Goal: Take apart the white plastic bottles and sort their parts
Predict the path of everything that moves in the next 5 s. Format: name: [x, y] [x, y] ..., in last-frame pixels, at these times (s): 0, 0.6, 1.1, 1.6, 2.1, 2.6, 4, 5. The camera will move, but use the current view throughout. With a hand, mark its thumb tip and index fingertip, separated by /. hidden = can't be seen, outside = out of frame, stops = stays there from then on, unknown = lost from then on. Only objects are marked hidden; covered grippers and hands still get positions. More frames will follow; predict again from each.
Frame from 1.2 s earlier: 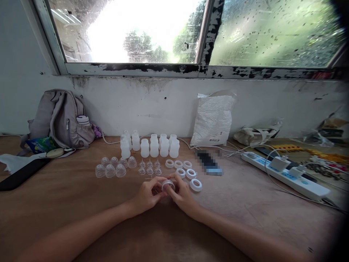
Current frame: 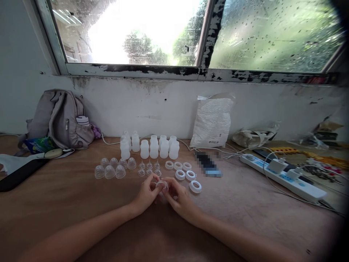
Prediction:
white screw ring with clear nipple: [162, 186] [166, 185] [168, 184] [167, 186] [164, 184] [165, 186] [175, 168] [161, 181]
white plastic bottle: [145, 149] [145, 149] [145, 149] [145, 149] [145, 149] [145, 149] [142, 145] [152, 202]
left hand: [164, 184]/[160, 184] [165, 187]/[165, 178] [164, 185]/[166, 177] [164, 187]/[167, 179] [161, 183]/[163, 178] [162, 184]/[163, 180] [147, 149]/[143, 139] [158, 210]/[160, 205]
right hand: [164, 190]/[163, 183] [166, 187]/[168, 182] [167, 185]/[171, 186] [167, 184]/[168, 185] [168, 184]/[165, 178] [164, 186]/[164, 179] [173, 172]/[176, 165] [168, 192]/[157, 179]

